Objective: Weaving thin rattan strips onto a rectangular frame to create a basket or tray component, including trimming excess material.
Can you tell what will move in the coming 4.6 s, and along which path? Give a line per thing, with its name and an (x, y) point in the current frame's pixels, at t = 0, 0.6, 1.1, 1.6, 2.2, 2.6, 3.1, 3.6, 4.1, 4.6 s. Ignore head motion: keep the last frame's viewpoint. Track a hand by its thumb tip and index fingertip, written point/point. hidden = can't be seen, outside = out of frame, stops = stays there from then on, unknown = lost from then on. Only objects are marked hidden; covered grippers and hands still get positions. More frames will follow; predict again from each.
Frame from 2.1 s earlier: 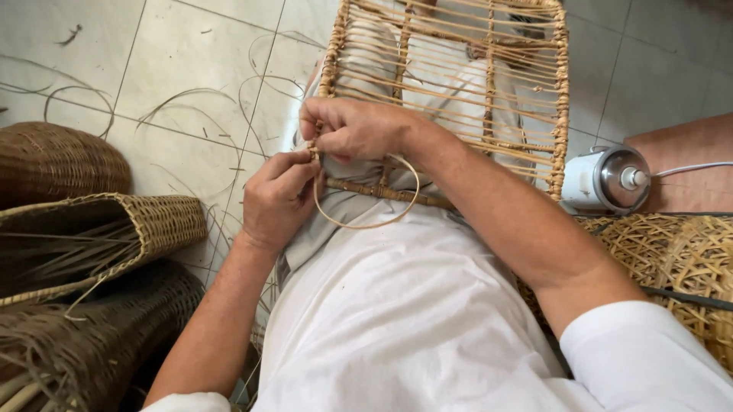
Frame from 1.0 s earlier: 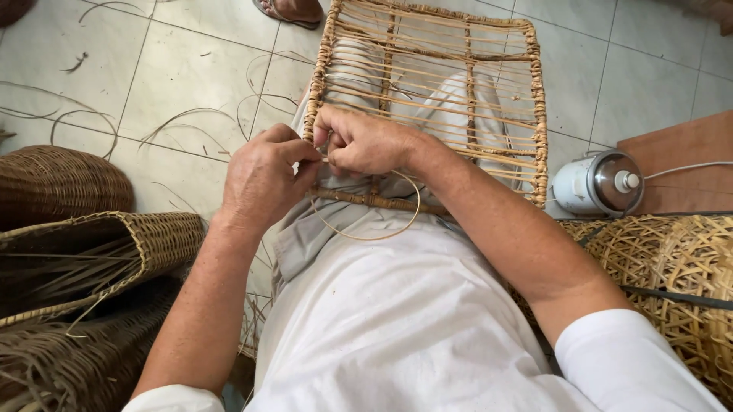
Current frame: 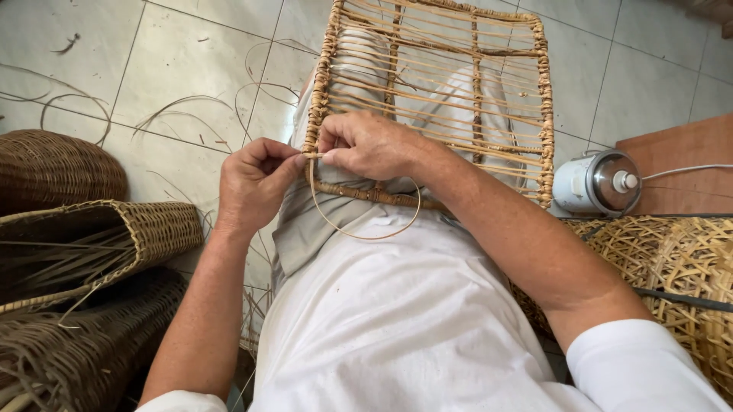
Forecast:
short thin rattan strip: (369, 238) (369, 234) (254, 164) (225, 173) (180, 198) (177, 208) (173, 212) (194, 214) (165, 205) (161, 211)
left hand: (302, 162)/(296, 156) (309, 162)/(298, 160) (186, 181)/(181, 189) (209, 195)/(177, 137) (322, 171)/(319, 165) (321, 164)/(312, 163) (271, 180)/(267, 177) (255, 191)/(249, 188) (304, 170)/(295, 148) (290, 165)/(283, 147)
right hand: (330, 159)/(331, 162) (331, 159)/(330, 161) (331, 156)/(330, 159) (337, 180)/(327, 161) (321, 171)/(320, 158) (314, 168)/(320, 158) (314, 165)/(320, 153) (313, 166)/(317, 160) (422, 209)/(419, 201) (496, 267)/(502, 257)

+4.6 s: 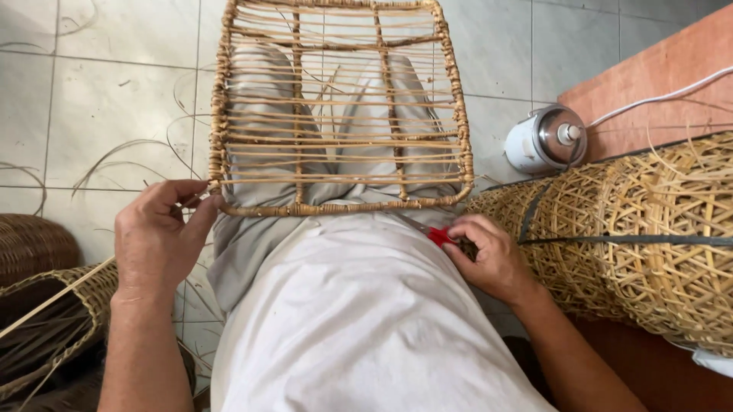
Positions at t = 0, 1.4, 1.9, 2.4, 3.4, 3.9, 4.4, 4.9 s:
rectangular woven rattan frame: (341, 103) (349, 103) (350, 100) (347, 108) (344, 109) (340, 121) (343, 114) (335, 96)
red-handled scissors: (433, 233) (269, 187) (266, 192) (270, 196) (427, 230) (423, 230) (432, 225) (432, 225)
short thin rattan strip: (80, 282) (32, 181) (28, 214) (21, 226) hidden hidden hidden hidden
left hand: (214, 201)/(202, 184) (206, 188)/(195, 200) (213, 188)/(204, 207) (221, 190)/(201, 213) (137, 244)/(115, 232) (223, 177)/(212, 165) (229, 176)/(231, 178) (241, 212)/(226, 204)
right hand: (449, 247)/(452, 236) (292, 204)/(304, 181) (285, 211)/(297, 183) (291, 212)/(302, 183) (438, 240)/(444, 237) (448, 234)/(451, 235) (480, 133)/(464, 138) (452, 132)/(453, 118)

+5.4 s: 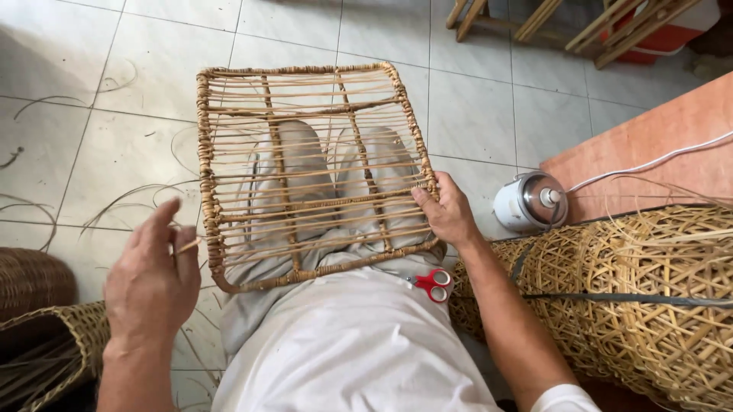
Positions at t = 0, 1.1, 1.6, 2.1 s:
rectangular woven rattan frame: (315, 169) hidden hidden (377, 209)
right hand: (417, 195)/(420, 178) (482, 312)/(478, 302) (688, 318)/(724, 309) (670, 323)/(683, 317)

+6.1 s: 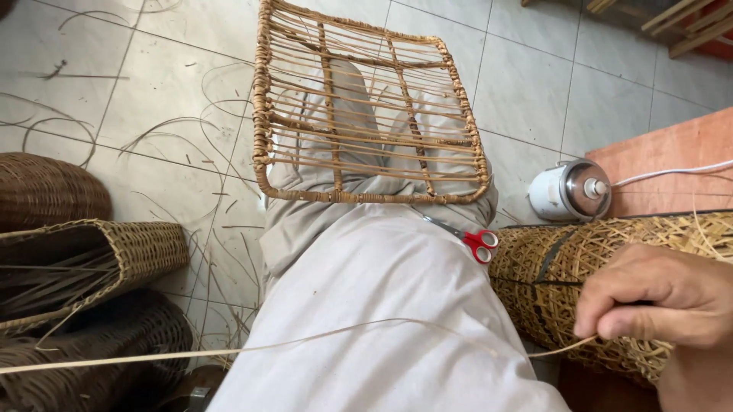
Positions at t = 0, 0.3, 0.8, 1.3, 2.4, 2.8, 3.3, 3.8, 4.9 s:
long thin rattan strip: (366, 325) (326, 282) (319, 279) (276, 212) (355, 224) (379, 228) (378, 183) (383, 174) (337, 210)
left hand: (130, 119)/(130, 67) (245, 188)/(231, 160) (249, 178)/(277, 182) (257, 195)/(247, 158) (119, 189)/(124, 174) (318, 259)/(322, 251) (185, 263)/(184, 271) (345, 222)/(349, 159) (336, 219)/(356, 207)
right hand: (608, 327)/(594, 342) (428, 278)/(421, 276) (396, 267)/(396, 267) (391, 212)/(394, 216) (526, 160)/(523, 174) (445, 175)/(408, 188) (512, 145)/(485, 164) (434, 166)/(403, 171) (478, 262)/(486, 257)

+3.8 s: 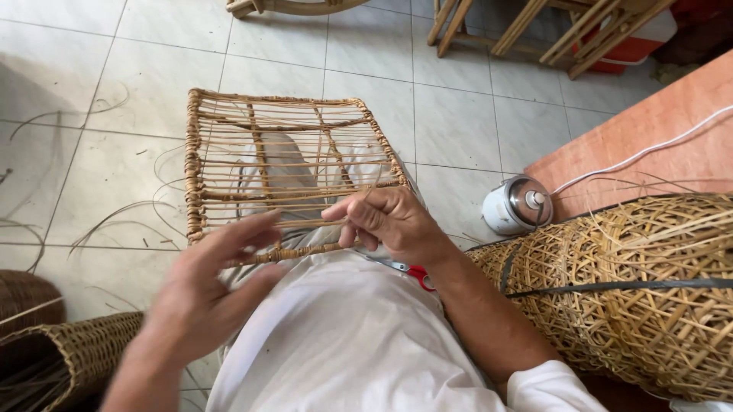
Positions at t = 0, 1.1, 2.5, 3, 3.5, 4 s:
long thin rattan strip: (309, 224) (280, 264) (27, 325) outside outside outside
left hand: (283, 276)/(277, 216) (281, 273)/(299, 257) (250, 271)/(257, 249) (140, 296)/(150, 284) (154, 243)/(169, 232) (211, 261)/(215, 255)
right hand: (353, 208)/(330, 217) (436, 282)/(443, 275) (416, 282)/(431, 281) (423, 276)/(429, 266) (264, 259)/(244, 243) (240, 251)/(231, 253)

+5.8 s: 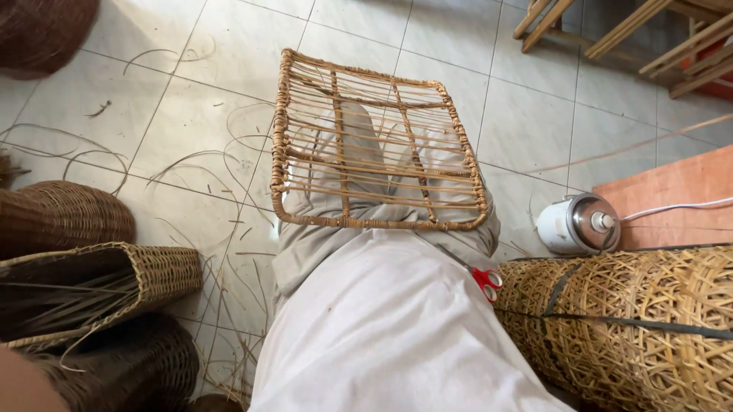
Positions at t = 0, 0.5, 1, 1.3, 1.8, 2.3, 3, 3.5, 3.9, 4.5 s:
long thin rattan strip: hidden (324, 182) (319, 149) (333, 154) (259, 197) (308, 202) (366, 193) (386, 184) (278, 72) (197, 191)

